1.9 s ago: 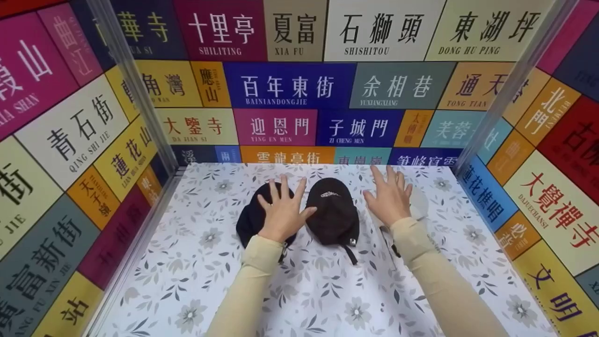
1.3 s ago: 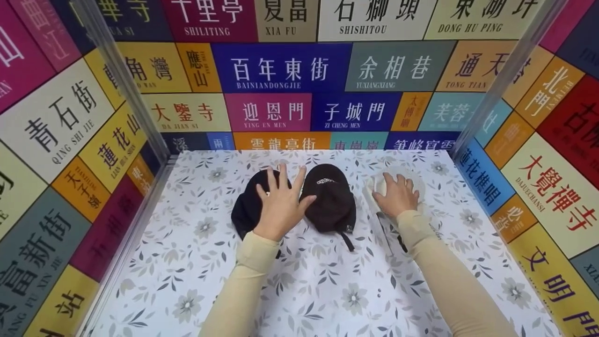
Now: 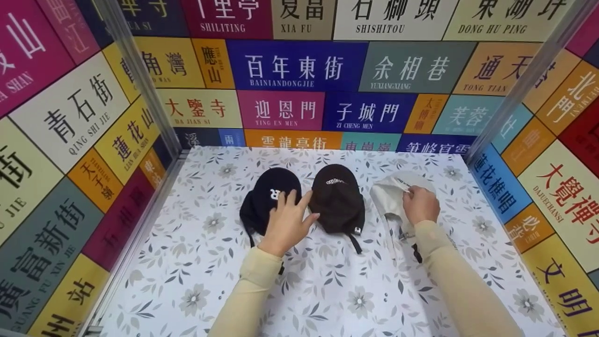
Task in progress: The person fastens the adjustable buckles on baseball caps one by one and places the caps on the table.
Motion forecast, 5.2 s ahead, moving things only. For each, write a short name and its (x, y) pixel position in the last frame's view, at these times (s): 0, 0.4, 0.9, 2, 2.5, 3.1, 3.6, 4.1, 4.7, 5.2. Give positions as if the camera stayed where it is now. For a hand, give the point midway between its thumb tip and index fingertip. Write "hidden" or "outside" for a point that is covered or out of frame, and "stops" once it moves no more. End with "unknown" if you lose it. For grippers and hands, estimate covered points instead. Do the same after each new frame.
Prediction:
white baseball cap: (400, 195) (397, 198) (396, 195) (362, 183) (338, 199) (330, 207) (328, 211) (327, 205) (325, 201) (326, 200)
left hand: (321, 198) (320, 201) (316, 205) (307, 208) (299, 213) (295, 210) (309, 209) (331, 217) (324, 210) (338, 212)
right hand: (412, 186) (416, 180) (419, 174) (399, 160) (370, 171) (356, 174) (350, 181) (346, 173) (339, 170) (340, 169)

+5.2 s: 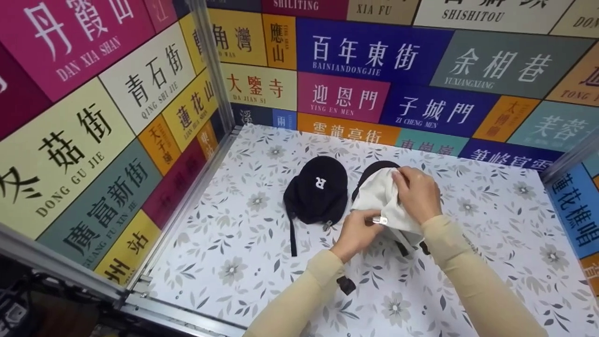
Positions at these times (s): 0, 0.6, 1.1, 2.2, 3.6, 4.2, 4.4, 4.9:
left hand: (389, 214) (391, 210) (394, 209) (397, 213) (409, 244) (397, 245) (393, 243) (386, 232)
right hand: (400, 168) (409, 175) (398, 213) (405, 208) (413, 226) (421, 223) (426, 221) (425, 226)

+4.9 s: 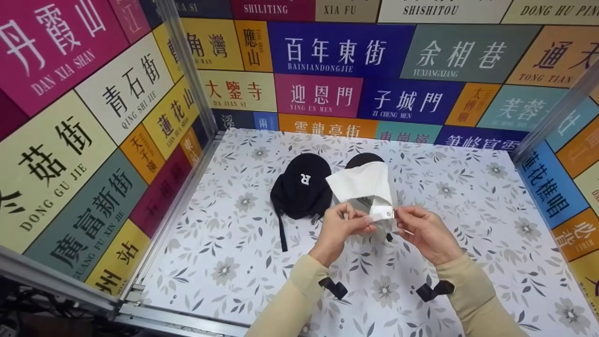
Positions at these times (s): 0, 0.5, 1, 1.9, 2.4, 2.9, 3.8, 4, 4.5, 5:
right hand: (402, 208) (390, 211) (388, 210) (382, 217) stops

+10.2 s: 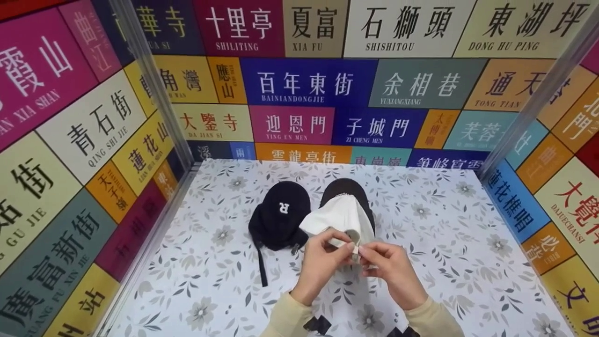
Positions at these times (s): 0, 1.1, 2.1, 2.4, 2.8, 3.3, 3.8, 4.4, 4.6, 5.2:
left hand: (356, 239) (357, 223) (359, 200) (358, 195) (360, 196) (356, 195) (354, 200) (358, 202) (362, 205) (367, 210)
right hand: (366, 246) (365, 229) (367, 207) (368, 201) (367, 200) (364, 203) (365, 205) stops

